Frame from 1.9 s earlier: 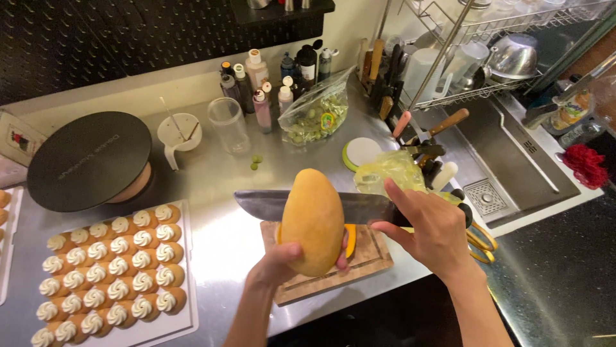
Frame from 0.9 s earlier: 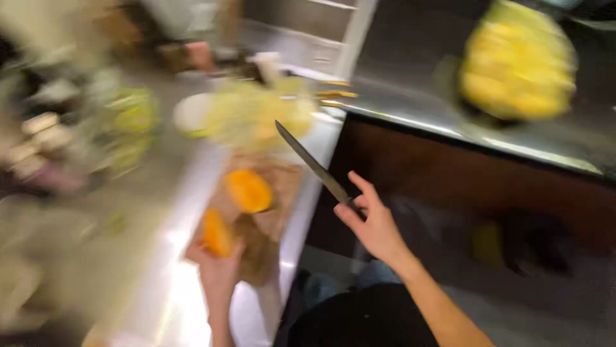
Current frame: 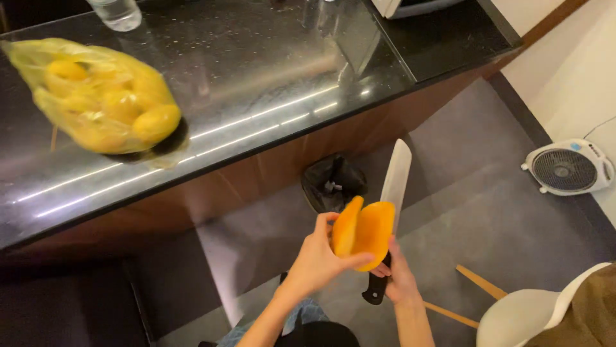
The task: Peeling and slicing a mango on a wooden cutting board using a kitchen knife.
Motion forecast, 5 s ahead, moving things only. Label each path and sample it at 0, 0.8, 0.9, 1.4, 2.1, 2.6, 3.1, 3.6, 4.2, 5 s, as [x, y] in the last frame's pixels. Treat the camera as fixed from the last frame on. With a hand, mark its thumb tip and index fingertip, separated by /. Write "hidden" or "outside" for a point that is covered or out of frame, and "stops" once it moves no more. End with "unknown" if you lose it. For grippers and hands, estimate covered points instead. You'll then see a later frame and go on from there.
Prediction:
kitchen knife with black handle: [391, 207] [202, 159] [66, 208] outside outside outside outside outside outside outside
mango half: [375, 233] [198, 204] [78, 264] outside outside outside stops
left hand: [369, 257]/[336, 213] outside/[131, 331] outside unknown
right hand: [391, 237]/[374, 238] [223, 183]/[183, 211] [99, 238]/[76, 273] outside outside outside outside outside outside outside

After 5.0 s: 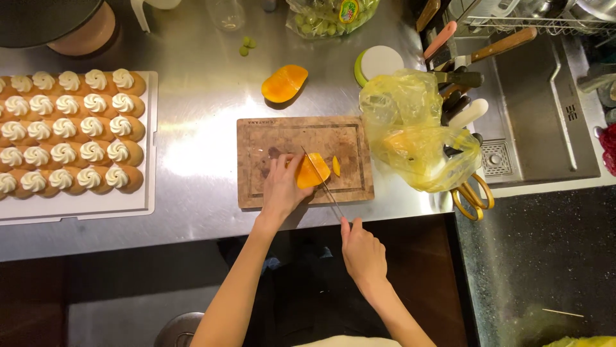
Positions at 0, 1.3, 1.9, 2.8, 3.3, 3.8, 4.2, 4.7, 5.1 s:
kitchen knife with black handle: [330, 196] [321, 192] [314, 192] [313, 193] [310, 181] [303, 197] [298, 187] [302, 195] [341, 181]
mango half: [311, 171] [295, 175] [291, 175] [283, 172] [285, 171] [281, 173] [279, 173] [273, 169] [271, 140]
left hand: [309, 188]/[301, 155] [300, 191]/[285, 158] [298, 191]/[285, 159] [295, 183]/[282, 160] [289, 183]/[275, 158] [288, 184]/[274, 161] [287, 184]/[273, 161] [279, 175]/[274, 162] [279, 148]/[258, 120]
right hand: [343, 222]/[355, 234] [337, 221]/[348, 232] [330, 221]/[343, 233] [328, 217]/[340, 225] [328, 211]/[337, 218] [317, 221]/[330, 232] [311, 210]/[326, 220] [318, 220]/[331, 229] [336, 209]/[328, 211]

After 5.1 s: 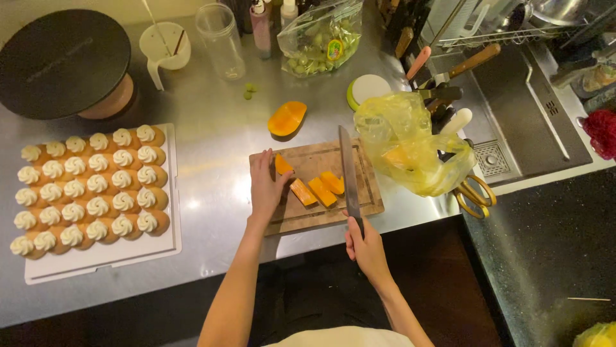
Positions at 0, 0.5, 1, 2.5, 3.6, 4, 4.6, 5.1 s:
kitchen knife with black handle: [351, 193] [352, 200] [305, 224] [315, 233] [308, 223] [305, 212] [315, 209] [321, 206]
mango slice: [303, 192] [296, 186] [312, 197] [338, 215] [337, 227] [340, 244] [326, 238] [283, 194]
strip of mango peel: hidden hidden hidden hidden [349, 229] [359, 224] [340, 229] [332, 221]
left hand: [290, 171]/[269, 149] [309, 194]/[305, 179] [296, 179]/[305, 183] [319, 186]/[332, 197] [269, 191]/[339, 216] [286, 193]/[341, 220] [341, 239]/[337, 218] [287, 199]/[275, 184]
right hand: [351, 219]/[343, 222] [358, 213]/[352, 210] [334, 240]/[329, 208] [363, 255]/[362, 220] [368, 243]/[362, 208] [371, 238]/[357, 206] [362, 231]/[359, 214] [351, 229]/[347, 227]

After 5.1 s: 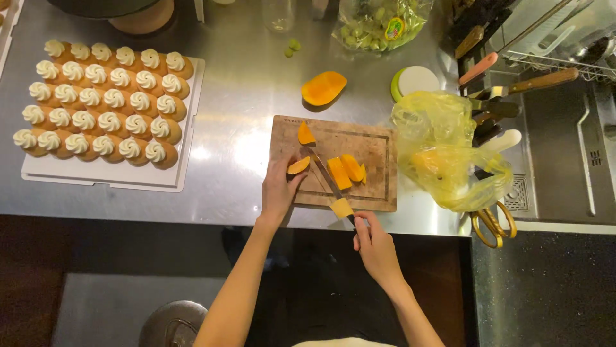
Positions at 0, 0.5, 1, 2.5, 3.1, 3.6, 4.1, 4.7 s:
kitchen knife with black handle: [334, 189] [327, 194] [321, 194] [389, 177] [384, 188] [344, 203] [353, 203] [348, 197]
mango slice: [299, 166] [300, 164] [300, 164] hidden [292, 149] stops
mango slice: [339, 173] [339, 173] [339, 173] [339, 173] [346, 159] [360, 177] [362, 179] [372, 191]
strip of mango peel: [341, 207] [333, 212] [324, 207] [376, 179] [386, 180] stops
left hand: [301, 172]/[294, 153] [297, 175]/[295, 163] [297, 176]/[295, 164] [313, 153]/[310, 131] [346, 158]/[345, 149] [340, 149]/[355, 158] [349, 154]/[358, 163] [355, 152]/[369, 171]
right hand: [358, 221]/[354, 217] [350, 223]/[349, 220] [339, 217]/[339, 211] [402, 184]/[391, 198] [388, 205]/[380, 203] [370, 230]/[377, 199] [380, 227]/[388, 195] [386, 232]/[395, 193]

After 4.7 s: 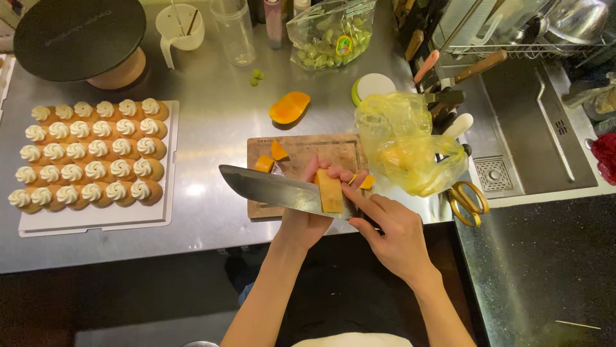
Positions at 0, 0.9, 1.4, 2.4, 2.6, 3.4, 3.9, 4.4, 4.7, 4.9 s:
kitchen knife with black handle: [308, 198] [305, 196] [313, 176] [330, 194] [331, 197] [332, 193] [325, 199] [323, 204] [321, 205] [358, 187]
mango slice: [328, 188] [321, 207] [321, 203] [307, 173] [307, 173] [305, 175] [306, 174] [306, 174] [305, 174] [309, 171]
strip of mango peel: hidden [335, 211] [340, 198] [337, 215] [338, 218] [336, 210] [331, 218] [329, 226] [325, 223] [365, 188]
left hand: [308, 156]/[323, 170] [269, 160]/[326, 191] [284, 176]/[339, 169] [306, 184]/[303, 173] [306, 185]/[304, 173] [300, 186]/[298, 177] [299, 186]/[298, 176] [298, 187]/[297, 177] [301, 187]/[296, 176] [316, 179]/[314, 162]
right hand: [349, 223]/[348, 186] [352, 219]/[348, 186] [355, 208]/[351, 178] [355, 217]/[351, 214] [356, 221]/[352, 218] [354, 216]/[347, 215] [350, 221]/[346, 221] [346, 229]/[344, 228] [344, 227]/[340, 225] [372, 195]/[363, 205]

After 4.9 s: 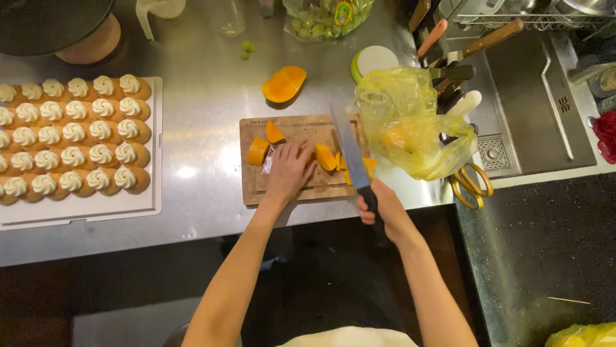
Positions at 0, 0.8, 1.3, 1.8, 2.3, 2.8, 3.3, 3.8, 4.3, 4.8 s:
kitchen knife with black handle: [357, 171] [355, 148] [316, 158] [316, 167] [300, 178] [295, 176] [297, 172] [318, 160] [335, 175] [326, 181]
mango slice: [306, 154] [272, 154] stops
mango slice: [325, 157] [326, 137] [324, 138] [326, 151] [320, 168] [321, 184] [319, 195] [312, 165] [308, 149] [313, 149]
strip of mango peel: [364, 172] [362, 159] stops
strip of mango peel: hidden hidden hidden hidden hidden hidden [327, 193] [328, 179] [339, 181] [330, 192]
left hand: [313, 162]/[311, 144] [340, 144]/[328, 125] [297, 117]/[316, 125] [295, 124]/[317, 134] [268, 125]/[314, 151] [255, 132]/[339, 159] [260, 132]/[330, 180] [326, 184]/[327, 171] [310, 158]/[300, 143] [304, 158]/[304, 146]
right hand: [371, 179]/[362, 189] [364, 168]/[355, 173] [340, 186]/[345, 151] [346, 191]/[348, 154] [344, 204]/[338, 166] [346, 201]/[343, 167] [356, 199]/[352, 167] [350, 186]/[352, 169] [353, 199]/[349, 195] [344, 210]/[341, 207]

